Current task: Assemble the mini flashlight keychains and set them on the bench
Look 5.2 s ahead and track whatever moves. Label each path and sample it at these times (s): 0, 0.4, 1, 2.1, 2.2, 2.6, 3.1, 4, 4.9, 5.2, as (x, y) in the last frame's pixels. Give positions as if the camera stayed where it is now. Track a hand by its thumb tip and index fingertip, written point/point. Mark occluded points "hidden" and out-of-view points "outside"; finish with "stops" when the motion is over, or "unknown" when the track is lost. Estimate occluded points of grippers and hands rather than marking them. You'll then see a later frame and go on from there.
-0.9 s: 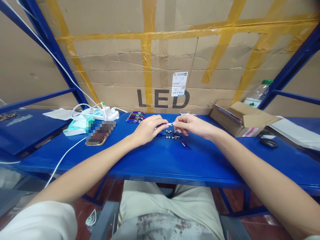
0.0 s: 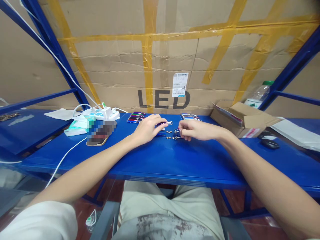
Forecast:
purple mini flashlight: (164, 123) (164, 122) (165, 123) (167, 122) (167, 122) (166, 121) (165, 123) (165, 138) (164, 149) (164, 149)
purple carabiner clip: (182, 137) (178, 124) (175, 122) (176, 120) (176, 120) (171, 119) (174, 121) (177, 141) (177, 150) (177, 150)
left hand: (168, 125)/(168, 124) (169, 123)/(169, 123) (170, 124)/(170, 125) (170, 123)/(171, 124) (170, 122)/(171, 125) (168, 119)/(168, 125) (170, 123)/(170, 123) (170, 141)/(170, 140) (170, 144)/(166, 145) (161, 134)/(160, 132)
right hand: (179, 135)/(183, 135) (177, 128)/(178, 126) (173, 125)/(171, 123) (174, 122)/(170, 118) (174, 122)/(170, 119) (172, 123)/(170, 119) (175, 125)/(173, 123) (178, 143)/(182, 143) (176, 139)/(180, 140) (172, 136)/(169, 134)

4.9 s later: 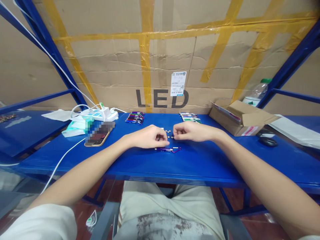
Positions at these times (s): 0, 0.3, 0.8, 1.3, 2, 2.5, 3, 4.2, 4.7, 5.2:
blue mini flashlight: hidden (162, 134) (157, 131) (155, 123) (157, 121) (157, 121) (158, 122) (166, 129) stops
left hand: (169, 144)/(165, 144) (160, 134)/(159, 132) (157, 133)/(155, 131) (157, 124)/(155, 124) (157, 123)/(155, 122) (158, 124)/(156, 123) (160, 124)/(157, 124) (168, 133)/(166, 131) stops
right hand: (175, 139)/(178, 139) (170, 136)/(168, 134) (168, 137)/(165, 138) (167, 138)/(165, 139) (168, 139)/(166, 139) (168, 140)/(164, 138) (168, 139)/(165, 138) (171, 127)/(167, 112) stops

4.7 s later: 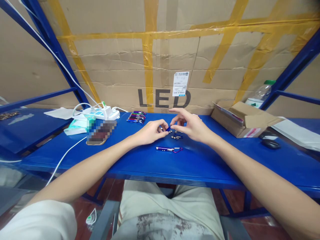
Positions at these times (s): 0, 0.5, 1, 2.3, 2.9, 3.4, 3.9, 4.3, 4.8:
blue mini flashlight: (167, 129) (167, 129) (165, 127) (163, 122) (163, 123) (163, 124) (167, 129) stops
left hand: (169, 133)/(167, 131) (169, 133)/(167, 131) (167, 131)/(166, 128) (165, 126)/(163, 123) (164, 127)/(163, 124) (164, 128)/(162, 125) (168, 132)/(168, 130) stops
right hand: (173, 127)/(168, 112) (172, 127)/(168, 112) (176, 129)/(170, 119) (171, 135)/(165, 132) (175, 139)/(166, 133) (175, 133)/(167, 125) (173, 128)/(168, 114) (172, 127)/(168, 113) (174, 125)/(169, 112)

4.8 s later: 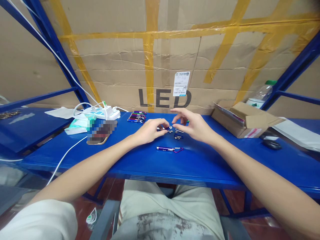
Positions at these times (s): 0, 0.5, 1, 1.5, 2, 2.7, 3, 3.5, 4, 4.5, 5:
blue mini flashlight: (167, 127) (163, 121) (163, 121) (164, 121) (163, 122) (168, 129) (168, 128) (167, 127) (164, 125) (167, 127) (168, 126)
small flashlight end cap: hidden hidden hidden hidden hidden hidden hidden hidden (177, 136) (174, 123) (173, 124)
left hand: (168, 131)/(169, 129) (163, 125)/(162, 123) (163, 125)/(163, 123) (163, 125)/(163, 123) (163, 126)/(163, 124) (167, 131)/(169, 129) (167, 131)/(169, 128) (166, 130)/(169, 127) (164, 128)/(165, 125) (166, 130)/(169, 127) (167, 129)/(169, 126)
right hand: (175, 125)/(170, 112) (176, 138)/(170, 130) (177, 137)/(168, 133) (175, 136)/(168, 133) (178, 141)/(168, 137) (175, 128)/(168, 111) (175, 128)/(168, 110) (178, 126)/(170, 113) (180, 139)/(178, 140) (176, 123)/(173, 120) (174, 123)/(172, 120)

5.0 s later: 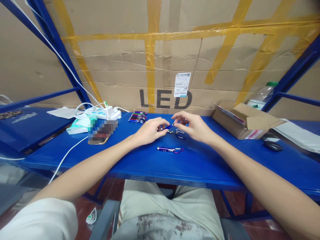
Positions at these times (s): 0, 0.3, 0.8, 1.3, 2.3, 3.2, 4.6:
right hand: (175, 124)/(172, 120) (174, 124)/(172, 120) (172, 129)/(172, 123) (172, 128)/(172, 122) (171, 128)/(174, 122) (173, 123)/(174, 119) (182, 140)/(183, 140)

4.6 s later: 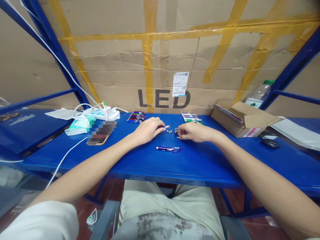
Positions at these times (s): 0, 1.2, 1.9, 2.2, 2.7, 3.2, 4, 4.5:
blue carabiner clip: (178, 135) (175, 128) (169, 125) (169, 125) (170, 125) (174, 123) (173, 120) (174, 119)
left hand: (166, 128)/(164, 128) (168, 125)/(167, 126) (171, 125)/(169, 128) (172, 125)/(170, 127) (171, 126)/(170, 127) (169, 125)/(170, 125) (169, 125)/(171, 128) (168, 122)/(170, 124)
right hand: (181, 139)/(182, 139) (176, 131)/(175, 129) (173, 131)/(170, 131) (172, 132)/(168, 131) (172, 132)/(174, 137) (173, 126)/(170, 129) (174, 123)/(170, 122) (175, 123)/(170, 122)

